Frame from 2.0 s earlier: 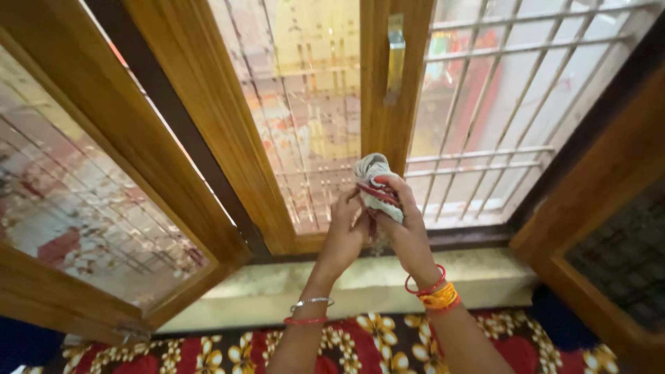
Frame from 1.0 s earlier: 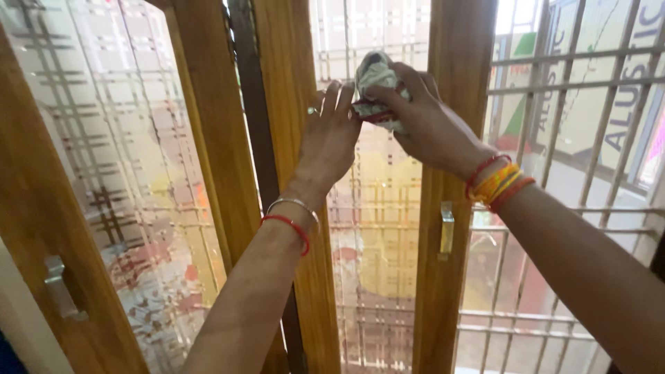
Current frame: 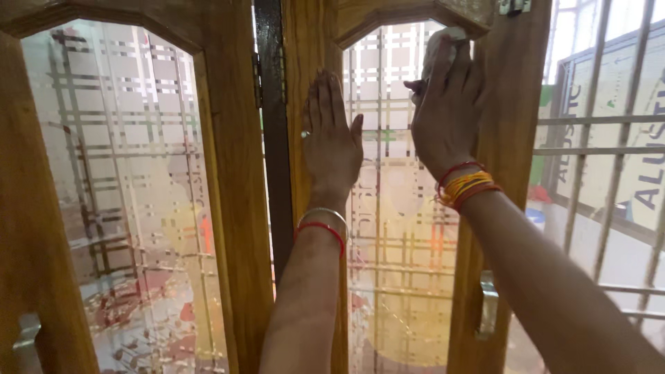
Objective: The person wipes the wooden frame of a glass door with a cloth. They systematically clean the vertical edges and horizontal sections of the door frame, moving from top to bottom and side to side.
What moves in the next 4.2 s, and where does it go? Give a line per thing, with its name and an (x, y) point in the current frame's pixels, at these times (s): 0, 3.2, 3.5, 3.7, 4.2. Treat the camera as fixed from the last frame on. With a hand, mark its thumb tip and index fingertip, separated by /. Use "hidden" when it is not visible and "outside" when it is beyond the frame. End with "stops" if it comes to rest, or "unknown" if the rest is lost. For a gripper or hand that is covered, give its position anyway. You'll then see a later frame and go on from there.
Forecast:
pale grey cloth with red trim: (442, 58) (406, 94) (408, 85) (410, 78) (414, 63)
left hand: (360, 116)/(329, 75) (346, 117)/(325, 84) stops
right hand: (417, 88)/(448, 41) (348, 94)/(340, 72) (423, 86)/(426, 94) (429, 78)/(432, 75) (417, 77)/(421, 61)

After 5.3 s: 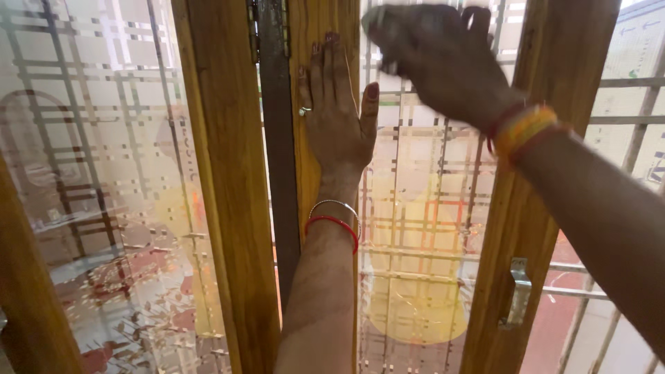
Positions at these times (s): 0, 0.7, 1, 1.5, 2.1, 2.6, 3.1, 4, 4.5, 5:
pale grey cloth with red trim: (400, 31) (400, 97) (399, 21) (484, 105) (456, 38) (448, 135) (428, 175) (398, 94) (377, 18) (411, 6)
left hand: (374, 83)/(339, 40) (378, 87)/(341, 41) (371, 84)/(340, 43) (365, 83)/(338, 43) (367, 83)/(339, 45) (364, 89)/(340, 51) (361, 93)/(340, 55) (351, 90)/(341, 49) (357, 96)/(343, 59) (357, 95)/(345, 55)
right hand: (399, 63)/(380, 38) (408, 114)/(377, 101) (409, 30)/(402, 13) (452, 131)/(489, 96) (461, 51)/(468, 39) (457, 153)/(422, 126) (436, 187)/(401, 165) (411, 110)/(398, 85) (397, 37)/(385, 7) (421, 14)/outside

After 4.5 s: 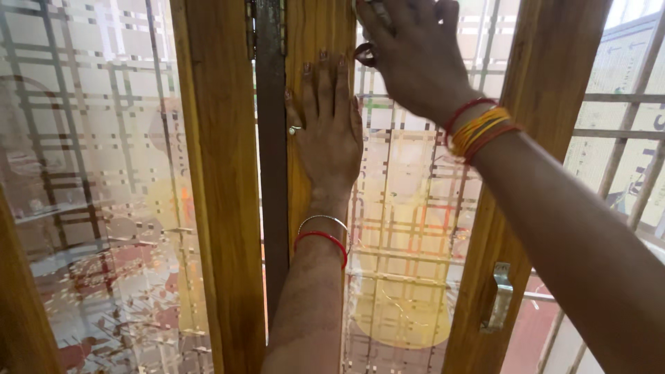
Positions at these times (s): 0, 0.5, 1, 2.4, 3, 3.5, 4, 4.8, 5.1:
pale grey cloth with red trim: (376, 21) (410, 11) (393, 127) (438, 29) (451, 56) (399, 210) hidden hidden (386, 163)
left hand: (354, 97)/(341, 59) (354, 95)/(343, 56) (357, 93)/(339, 51) (358, 97)/(335, 59) (351, 115)/(337, 77) (348, 118)/(333, 81) (345, 127)/(334, 89) (343, 126)/(336, 88) (346, 133)/(339, 96)
right hand: (395, 40)/(384, 10) (419, 19)/outside (401, 151)/(370, 134) (440, 32)/(446, 11) (450, 63)/(467, 31) (405, 227)/(376, 207) (424, 62)/(420, 66) (395, 30)/(392, 25) (377, 193)/(362, 157)

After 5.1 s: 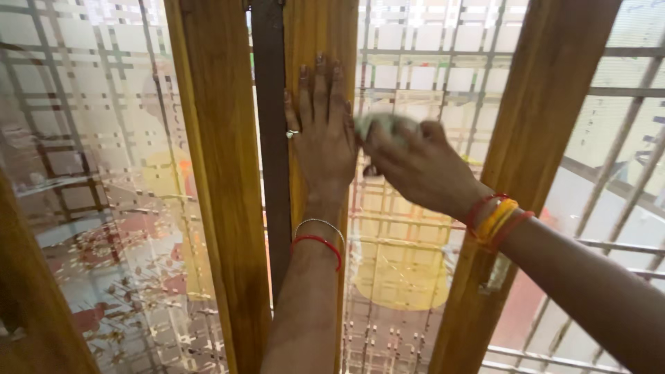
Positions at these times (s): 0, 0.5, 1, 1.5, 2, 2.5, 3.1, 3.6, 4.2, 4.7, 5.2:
pale grey cloth with red trim: (384, 133) (487, 22) (477, 126) (467, 133) (472, 62) (371, 118) (369, 20) (362, 109) (365, 59) outside (507, 44)
left hand: (345, 103)/(339, 64) (344, 108)/(337, 69) (342, 108)/(336, 70) (335, 111)/(329, 77) (334, 114)/(327, 76) (329, 121)/(329, 86) (329, 118)/(317, 72) (329, 116)/(307, 69) (328, 62)/(280, 27) (361, 52)/(320, 10) (353, 53)/(314, 15)
right hand: (375, 164)/(360, 127) (449, 48)/(481, 3) (439, 144)/(478, 112) (435, 151)/(469, 124) (436, 78)/(474, 40) (353, 145)/(359, 112) (350, 59)/(351, 13) (350, 146)/(348, 105) (356, 112)/(348, 60) outside (470, 66)/(509, 27)

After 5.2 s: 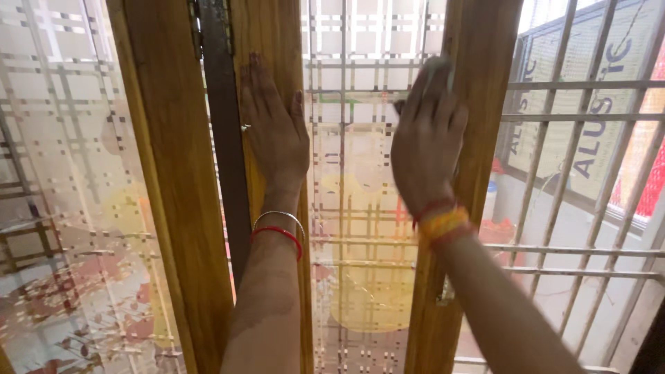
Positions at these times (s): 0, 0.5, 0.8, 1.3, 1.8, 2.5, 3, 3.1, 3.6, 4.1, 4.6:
pale grey cloth with red trim: (432, 83) (438, 56) (425, 163) (433, 41) (340, 157) (339, 39) (330, 38) (327, 61) (321, 214) (309, 212) (314, 176)
left hand: (299, 91)/(260, 58) (297, 88)/(264, 61) (296, 95)/(266, 63) (299, 101)/(277, 66) (289, 99)/(273, 64) (293, 105)/(275, 71) (296, 106)/(279, 73) (298, 112)/(281, 79) (282, 165)/(265, 131) (279, 225)/(271, 192) (281, 221)/(263, 192)
right hand: (404, 101)/(432, 70) (417, 84)/(441, 42) (407, 184)/(426, 152) (399, 60)/(428, 20) (349, 174)/(312, 156) (355, 41)/(357, 17) (343, 46)/(341, 25) (328, 92)/(318, 57) (330, 226)/(296, 215) (312, 237)/(294, 212) (330, 199)/(303, 167)

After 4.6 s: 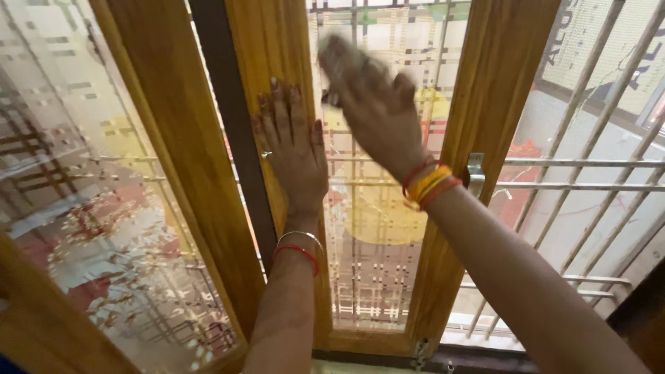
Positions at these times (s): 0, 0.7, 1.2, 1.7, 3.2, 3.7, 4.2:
pale grey cloth with red trim: (348, 66) (446, 107) (429, 180) (403, 116) (407, 102) (420, 207) (425, 145)
left hand: (314, 118)/(294, 85) (311, 115)/(294, 82) (313, 122)/(297, 90) (315, 129)/(301, 94) (313, 131)/(302, 99) (311, 166)/(295, 138) (312, 167)/(298, 140)
right hand: (365, 96)/(338, 52) (407, 123)/(440, 92) (397, 186)/(428, 164) (380, 151)/(392, 119) (398, 138)/(402, 102) (397, 218)/(421, 194) (398, 170)/(424, 145)

